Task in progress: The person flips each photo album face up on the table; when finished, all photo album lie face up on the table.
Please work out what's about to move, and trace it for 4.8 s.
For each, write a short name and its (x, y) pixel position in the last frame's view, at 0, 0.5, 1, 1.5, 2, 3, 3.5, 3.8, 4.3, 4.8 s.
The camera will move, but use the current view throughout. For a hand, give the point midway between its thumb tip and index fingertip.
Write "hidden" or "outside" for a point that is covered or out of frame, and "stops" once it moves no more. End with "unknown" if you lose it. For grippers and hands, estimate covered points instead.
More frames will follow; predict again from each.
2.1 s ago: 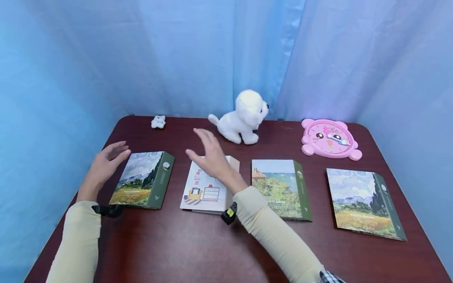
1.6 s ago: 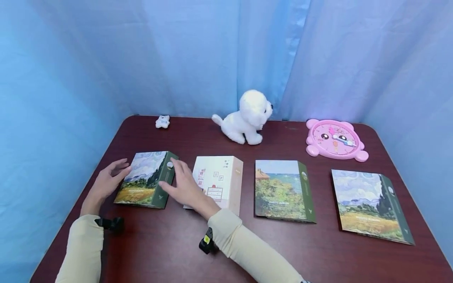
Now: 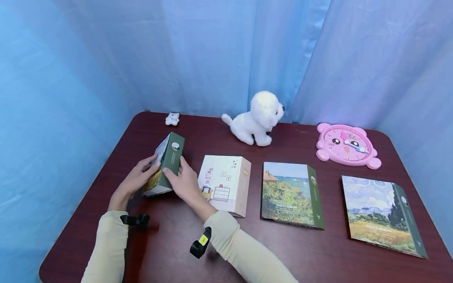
photo album with wheat field painting cover: (162, 164) (165, 159) (157, 160) (146, 163) (145, 166) (143, 168) stops
left hand: (163, 158) (162, 149) (152, 149) (138, 153) (134, 157) (128, 150) (162, 146) (187, 154) (206, 168) (213, 172)
right hand: (176, 159) (177, 151) (166, 153) (158, 170) (159, 175) (165, 169) (205, 149) (230, 153) (243, 172) (245, 173)

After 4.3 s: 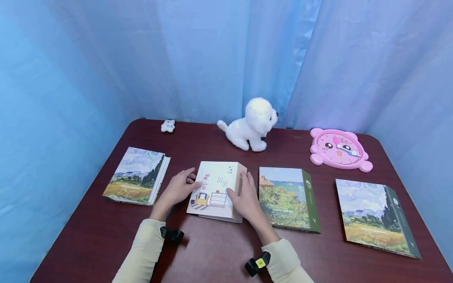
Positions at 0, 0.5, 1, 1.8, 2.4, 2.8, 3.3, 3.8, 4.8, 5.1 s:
cream photo album with cartoon furniture cover: (217, 191) (219, 190) (226, 184) (233, 179) (215, 176) (206, 178) (199, 181) (196, 183) stops
left hand: (202, 174) (209, 178) (218, 177) (230, 166) (214, 158) (204, 159) (192, 163) (185, 167) (196, 154) (220, 161)
right hand: (239, 178) (241, 178) (242, 170) (248, 164) (229, 160) (221, 168) (218, 175) (214, 179) (243, 165) (265, 167)

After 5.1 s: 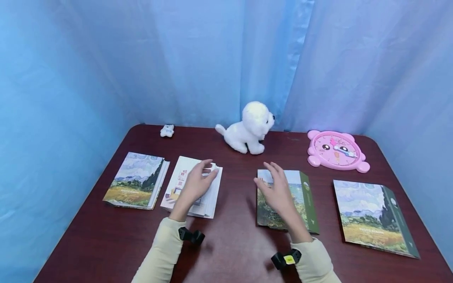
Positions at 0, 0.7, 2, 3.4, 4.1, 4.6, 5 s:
photo album with seaside cottage painting cover: (286, 200) (285, 200) (287, 194) (289, 187) (265, 189) (265, 193) (270, 196)
left hand: (218, 164) (260, 187) (277, 187) (284, 173) (266, 174) (258, 179) (257, 182)
right hand: (262, 169) (302, 189) (304, 181) (302, 176) (278, 186) stops

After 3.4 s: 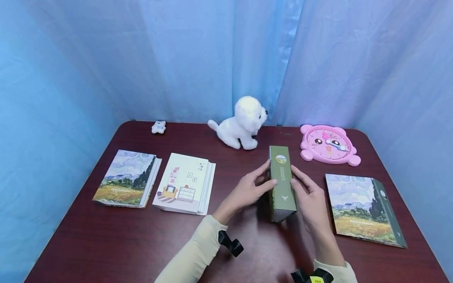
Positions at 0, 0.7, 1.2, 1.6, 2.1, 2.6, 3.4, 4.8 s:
photo album with seaside cottage painting cover: (282, 182) (258, 185) (258, 188) (263, 191) (257, 192) stops
left hand: (277, 169) (259, 169) (251, 174) (250, 178) (243, 178) (248, 171) (306, 189) (337, 208)
right hand: (294, 171) (271, 181) (272, 182) (273, 183) (270, 187) (283, 184) (368, 191) (386, 204)

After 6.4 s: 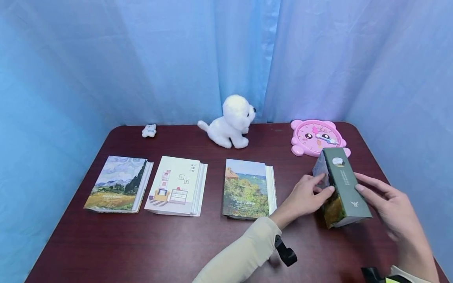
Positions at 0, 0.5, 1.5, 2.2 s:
photo album with wheat field painting cover: (342, 188) (316, 186) (316, 194) (321, 195)
left hand: (331, 180) (316, 175) (301, 180) (303, 183)
right hand: (357, 180) (328, 184) (330, 188) (333, 188)

